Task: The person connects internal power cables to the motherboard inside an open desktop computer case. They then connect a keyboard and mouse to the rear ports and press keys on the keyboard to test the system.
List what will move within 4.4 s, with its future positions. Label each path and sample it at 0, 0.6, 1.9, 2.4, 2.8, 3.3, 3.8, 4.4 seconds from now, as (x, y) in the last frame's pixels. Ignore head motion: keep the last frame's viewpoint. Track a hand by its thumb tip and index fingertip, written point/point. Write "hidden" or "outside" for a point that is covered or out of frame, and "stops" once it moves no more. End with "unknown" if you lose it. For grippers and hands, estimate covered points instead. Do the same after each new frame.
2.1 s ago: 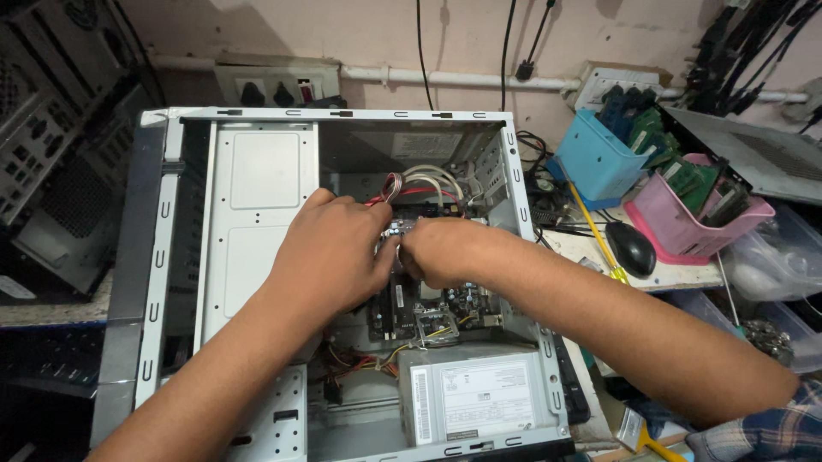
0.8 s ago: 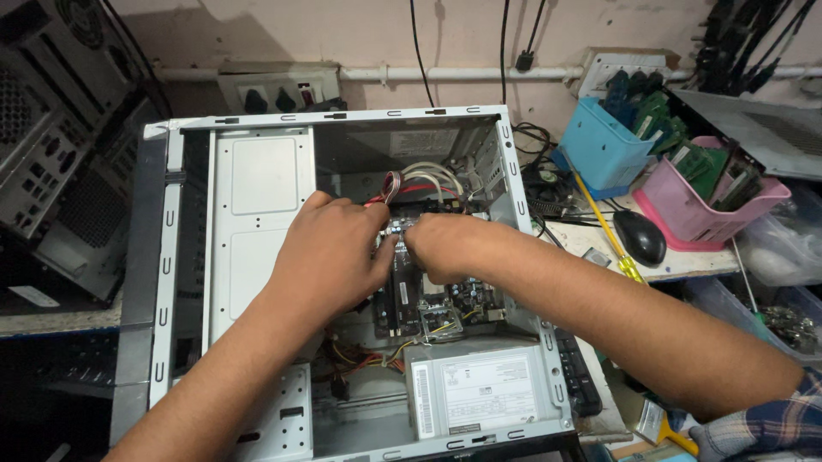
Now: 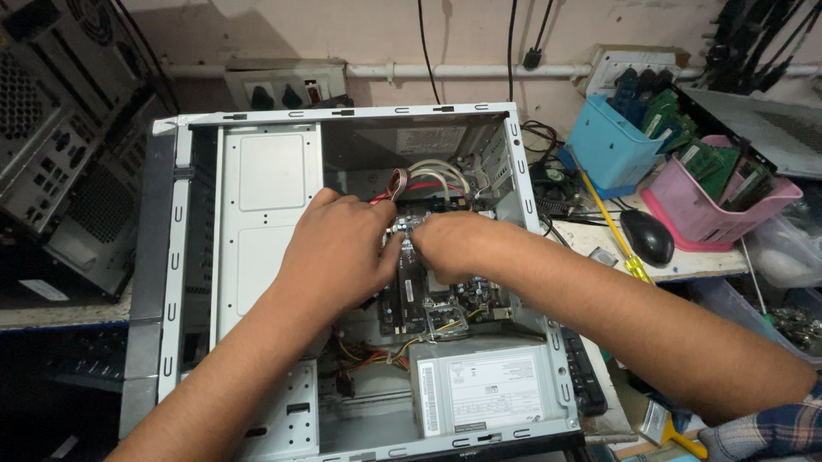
metal CPU socket retention plate: (447, 322) (447, 322) (447, 322) (447, 322) (445, 312) (436, 283) stops
left hand: (397, 241)/(381, 233) (399, 237)/(384, 220) (401, 334)/(444, 277) (412, 316)/(438, 282) (434, 325)/(437, 321) (418, 299)/(414, 267) (407, 345)/(433, 329) (400, 290)/(411, 289)
right hand: (452, 267)/(444, 263) (476, 252)/(495, 250) (501, 190)/(527, 223) (504, 188)/(525, 226) stops

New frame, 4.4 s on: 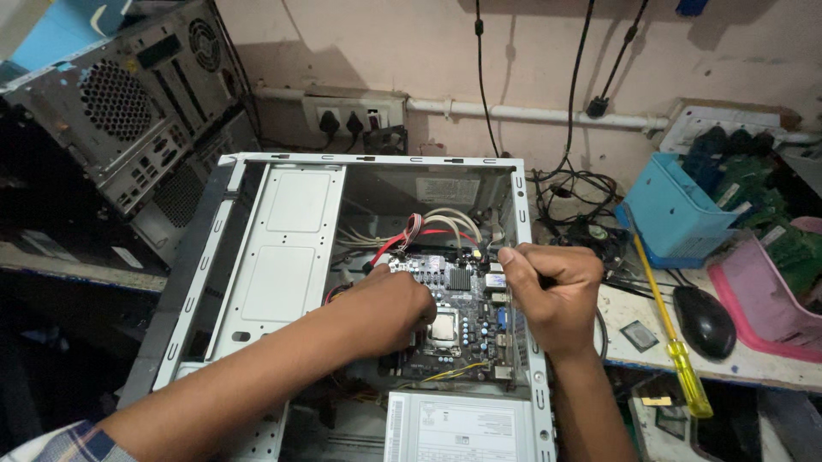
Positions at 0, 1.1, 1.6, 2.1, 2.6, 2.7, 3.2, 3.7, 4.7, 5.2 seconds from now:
black power cord with plug: hidden hidden hidden hidden (563, 438) (559, 442) (550, 442) (566, 436) (534, 417) hidden
left hand: (400, 330)/(411, 331) (419, 311)/(394, 236) (391, 393)/(363, 316) (325, 415)/(285, 402) (293, 394)/(272, 394) (288, 396)/(275, 395) (308, 389)/(297, 390) (308, 393)/(297, 390) (309, 396)/(304, 392) (225, 416)/(236, 404)
right hand: (506, 251)/(526, 296) (504, 235)/(517, 278) (503, 225)/(514, 269) (499, 220)/(513, 270) (580, 416)/(593, 409) (583, 454)/(587, 436) (568, 450)/(566, 428) outside/(557, 453) (527, 456)/(544, 448) (538, 422)/(533, 411)

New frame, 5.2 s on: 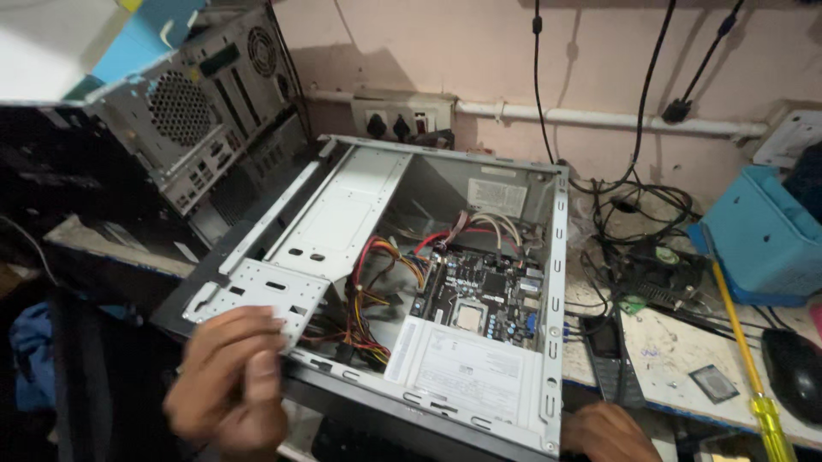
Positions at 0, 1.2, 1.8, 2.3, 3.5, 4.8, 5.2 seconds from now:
left hand: (262, 340)/(273, 335) (224, 262)/(251, 264) (222, 262)/(253, 262) (224, 258)/(257, 258) (436, 365)/(434, 316) (403, 348)/(401, 351) (395, 357)/(384, 382)
right hand: (580, 446)/(574, 433) outside/(588, 420) outside/(589, 445) outside/(581, 452) (555, 395)/(560, 340) (592, 358)/(589, 336) (601, 374)/(585, 348)

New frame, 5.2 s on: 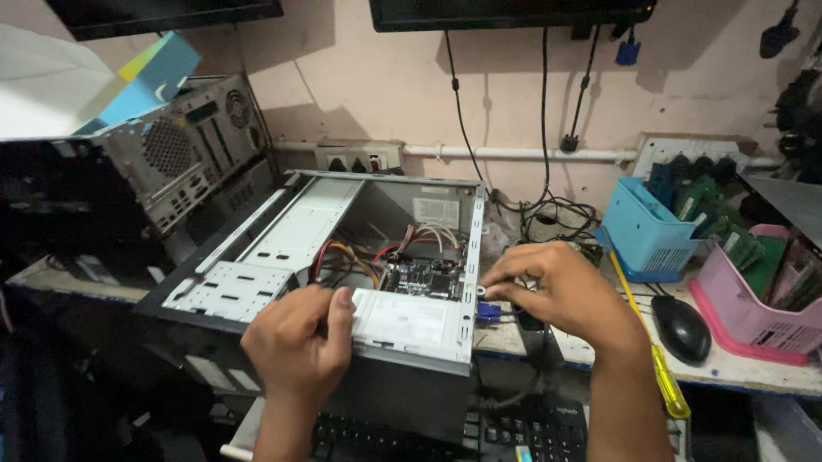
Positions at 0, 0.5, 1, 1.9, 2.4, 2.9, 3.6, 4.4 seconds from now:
right hand: (494, 294)/(483, 280) (485, 303)/(479, 284) (484, 304)/(475, 292) (516, 301)/(469, 297) (502, 294)/(465, 284) (486, 309)/(465, 303) (492, 298)/(487, 270) (503, 277)/(495, 267)

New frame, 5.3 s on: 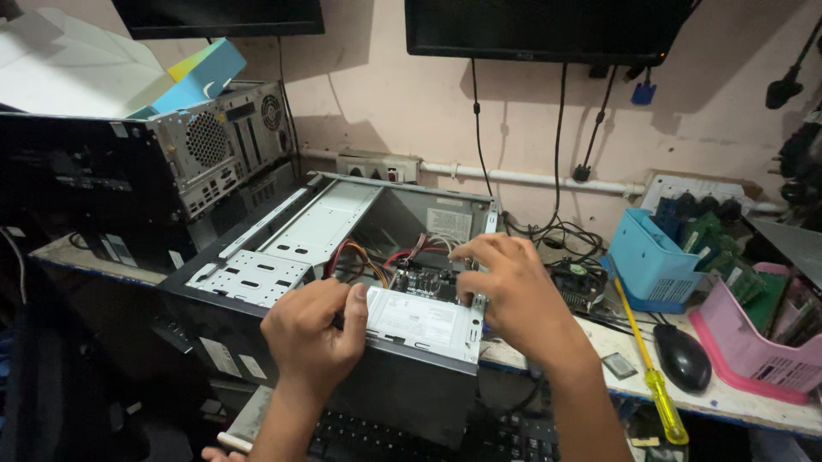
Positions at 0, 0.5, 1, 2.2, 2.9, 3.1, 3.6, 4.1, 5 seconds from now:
right hand: (493, 295)/(470, 298) (507, 303)/(467, 302) (496, 303)/(466, 302) (502, 315)/(462, 304) (490, 308)/(486, 297) (489, 312)/(483, 298) (463, 285)/(465, 283) (488, 286)/(476, 306) (538, 310)/(502, 340)

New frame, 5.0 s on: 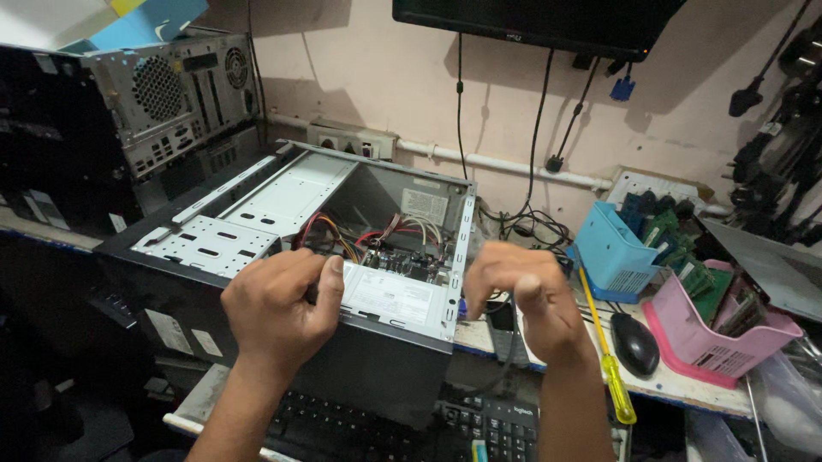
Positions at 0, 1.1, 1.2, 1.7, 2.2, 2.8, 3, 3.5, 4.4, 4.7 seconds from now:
right hand: (528, 286)/(482, 316) (474, 252)/(450, 266) (483, 258)/(446, 272) (466, 261)/(451, 283) (465, 253)/(441, 266) (469, 222)/(449, 258) (454, 229)/(448, 260) (439, 253)/(443, 260) (442, 282)/(444, 270) (448, 271)/(443, 267)

